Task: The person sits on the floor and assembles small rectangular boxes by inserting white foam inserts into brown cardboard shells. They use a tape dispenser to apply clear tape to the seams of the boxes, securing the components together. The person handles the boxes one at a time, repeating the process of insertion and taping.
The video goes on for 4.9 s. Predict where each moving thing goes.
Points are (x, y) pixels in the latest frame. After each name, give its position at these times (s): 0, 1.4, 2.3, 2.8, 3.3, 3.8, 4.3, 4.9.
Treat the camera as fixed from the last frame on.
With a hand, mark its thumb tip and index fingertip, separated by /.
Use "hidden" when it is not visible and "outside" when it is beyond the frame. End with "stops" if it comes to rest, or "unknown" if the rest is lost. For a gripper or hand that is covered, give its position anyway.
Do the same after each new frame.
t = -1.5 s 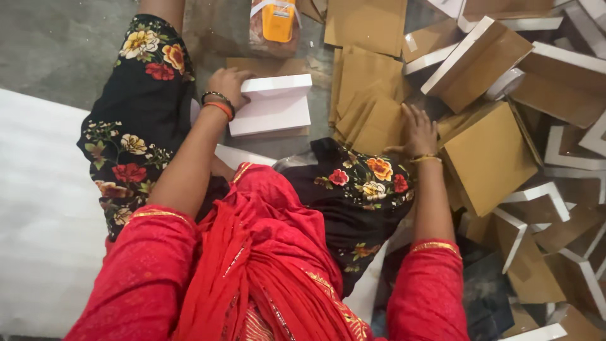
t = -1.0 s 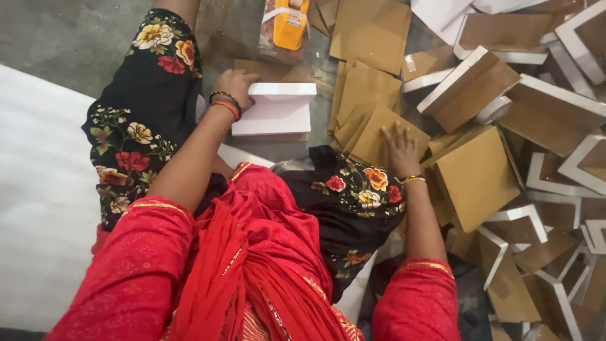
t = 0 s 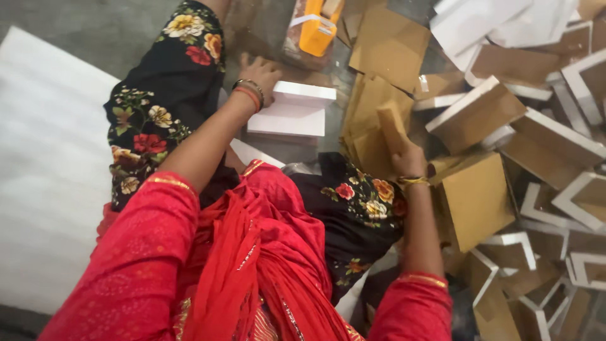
white folded foam insert: (292, 108) (311, 91) (301, 89) (286, 77) (288, 79) (290, 81) (305, 95) (292, 124)
brown cardboard inner sheet: (392, 128) (299, 114) (288, 112) (278, 102) (277, 102) (281, 105) (291, 117) (291, 117)
brown cardboard outer sheet: hidden hidden hidden hidden hidden hidden (303, 78) (287, 94)
left hand: (270, 100)/(276, 81) (290, 92)/(294, 59) (273, 88)/(273, 59) (298, 82)/(309, 77) (301, 84)/(311, 77) (303, 85)/(312, 79) (312, 108)/(326, 103) (303, 110)/(305, 76)
right hand: (396, 150)/(396, 132) (330, 110)/(333, 98) (319, 114)/(331, 100) (338, 80)/(341, 69) (325, 102)/(322, 113) (317, 90)/(327, 73) (329, 115)/(328, 103) (321, 108)/(313, 110)

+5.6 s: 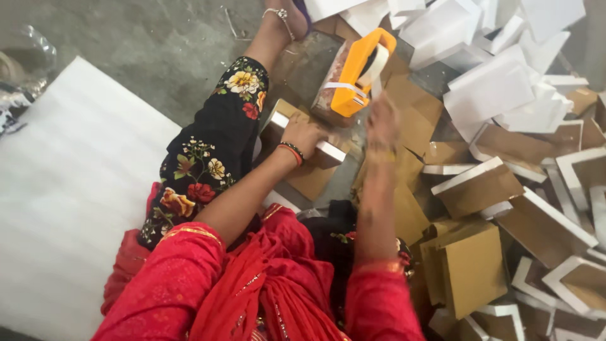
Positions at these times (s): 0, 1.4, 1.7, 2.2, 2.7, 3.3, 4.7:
white folded foam insert: (308, 137) (301, 140) (311, 122) (330, 146) (350, 146) (344, 144) (345, 152)
brown cardboard inner sheet: (301, 163) (291, 167) (308, 139) (314, 161) (325, 163) (328, 161) (321, 173)
brown cardboard outer sheet: (314, 127) (311, 122) (304, 162) hidden hidden hidden hidden
left hand: (317, 140)/(324, 143) (304, 144)/(321, 145) (310, 159)/(315, 143) (304, 135)/(314, 126) (318, 138)/(327, 126) (308, 131)/(314, 122) (334, 159)/(343, 124)
right hand: (378, 101)/(373, 108) (330, 149)/(352, 134) (331, 148)/(347, 137) (365, 83)/(369, 90) (327, 147)/(323, 153) (347, 121)/(352, 125) (385, 160)/(379, 141)

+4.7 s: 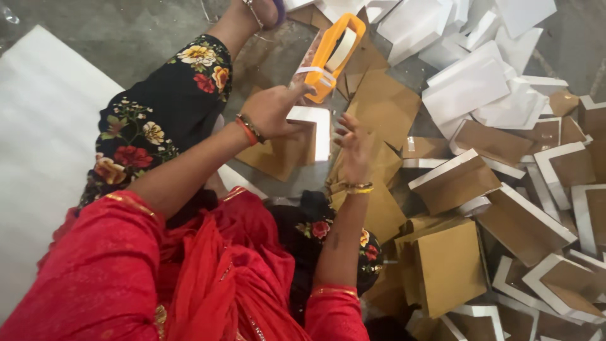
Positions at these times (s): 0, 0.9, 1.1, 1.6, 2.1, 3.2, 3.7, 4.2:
white folded foam insert: (312, 121) (284, 121) (284, 116) (287, 113) (288, 106) (297, 119) hidden hidden
brown cardboard inner sheet: (289, 142) (268, 143) (270, 139) (273, 137) (273, 129) (287, 145) hidden hidden
left hand: (302, 129)/(309, 93) (296, 124)/(306, 122) (297, 123)/(306, 117) (298, 118)/(305, 112) (297, 108)/(299, 108) (298, 131)/(297, 108) (263, 130)/(264, 120) (257, 163)/(269, 127)
right hand: (352, 132)/(347, 115) (326, 134)/(329, 124) (342, 105)/(339, 106) (338, 113)/(331, 123) (309, 134)/(327, 122) (322, 141)/(327, 123) (473, 143)/(472, 130) (424, 100)/(436, 85)

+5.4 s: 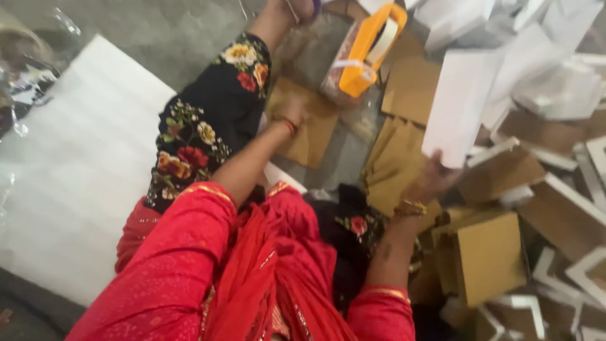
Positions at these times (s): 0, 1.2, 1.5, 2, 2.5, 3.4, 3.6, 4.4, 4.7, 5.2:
white folded foam insert: (459, 106) (330, 161) (330, 145) (310, 142) (316, 141) (316, 148) (314, 148) (296, 143) (320, 134) (327, 141)
brown cardboard outer sheet: (303, 123) (303, 123) (315, 133) (329, 114) (335, 120) hidden hidden hidden hidden hidden
brown cardboard inner sheet: (396, 189) (396, 189) (396, 189) (396, 189) (396, 189) (396, 189) (392, 189) (330, 158) (302, 154) (300, 153)
left hand: (304, 124)/(299, 94) (304, 130)/(311, 113) (304, 112)/(309, 97) (319, 100)/(319, 82) (299, 125)/(309, 119) (301, 124)/(311, 123) (301, 123)/(312, 122) (301, 133)/(309, 126) (312, 136)/(320, 132) (301, 156)/(316, 130)
right hand: (436, 155)/(451, 153) (351, 165)/(362, 148) (352, 152)/(357, 138) (333, 150)/(330, 135) (327, 139)/(341, 122) (402, 210)/(401, 187) (417, 195)/(425, 177) (347, 148)/(354, 130) (315, 156)/(314, 133) (308, 148)/(304, 138)

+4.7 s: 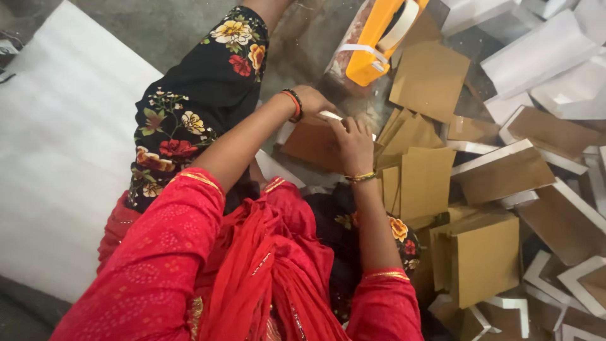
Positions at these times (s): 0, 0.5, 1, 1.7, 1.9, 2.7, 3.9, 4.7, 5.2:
white folded foam insert: (336, 120) (343, 128) (339, 120) (351, 119) (343, 108) (325, 95) (322, 90) (325, 86) (323, 118)
brown cardboard inner sheet: (317, 144) (319, 146) (333, 154) (336, 152) (332, 141) (320, 124) (298, 106) (302, 111) (307, 139)
left hand: (326, 120)/(334, 115) (313, 142)/(330, 113) (310, 121)/(328, 107) (315, 118)/(331, 97) (312, 112)/(320, 88) outside (331, 94)/(333, 94) (332, 87)/(339, 86) (332, 125)/(338, 123)
right hand: (329, 143)/(330, 119) (321, 134)/(318, 124) (350, 139)/(366, 114) (357, 137)/(362, 119) (355, 131)/(366, 115) (347, 126)/(350, 114) (386, 85)/(382, 98) (349, 105)/(359, 96) (348, 127)/(344, 124)

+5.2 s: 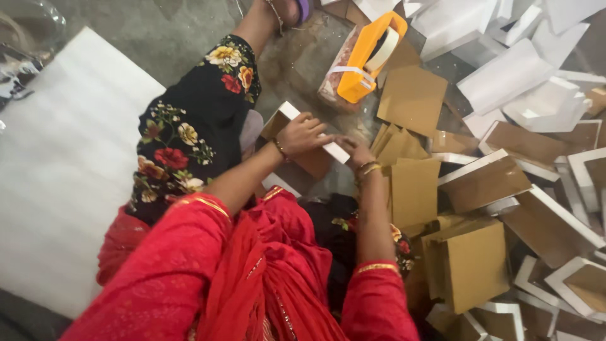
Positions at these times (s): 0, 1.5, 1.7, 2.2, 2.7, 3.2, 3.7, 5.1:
white folded foam insert: (314, 133) (303, 127) (305, 123) (319, 106) (316, 107) (298, 131) (307, 128) (350, 132)
brown cardboard inner sheet: (301, 150) hidden hidden (312, 123) (311, 126) (303, 136) (294, 146) (328, 149)
left hand: (323, 139)/(329, 137) (310, 138)/(315, 129) (309, 136)/(318, 125) (323, 129)/(328, 108) (318, 127)/(325, 113) (305, 149)/(313, 129) (285, 126)/(288, 96) (323, 128)/(324, 113)
right hand: (338, 141)/(334, 138) (372, 68)/(367, 74) (376, 96)/(372, 98) (338, 135)/(358, 124) (358, 99)/(361, 102) (331, 134)/(350, 122) (376, 84)/(374, 85) (316, 140)/(322, 145)

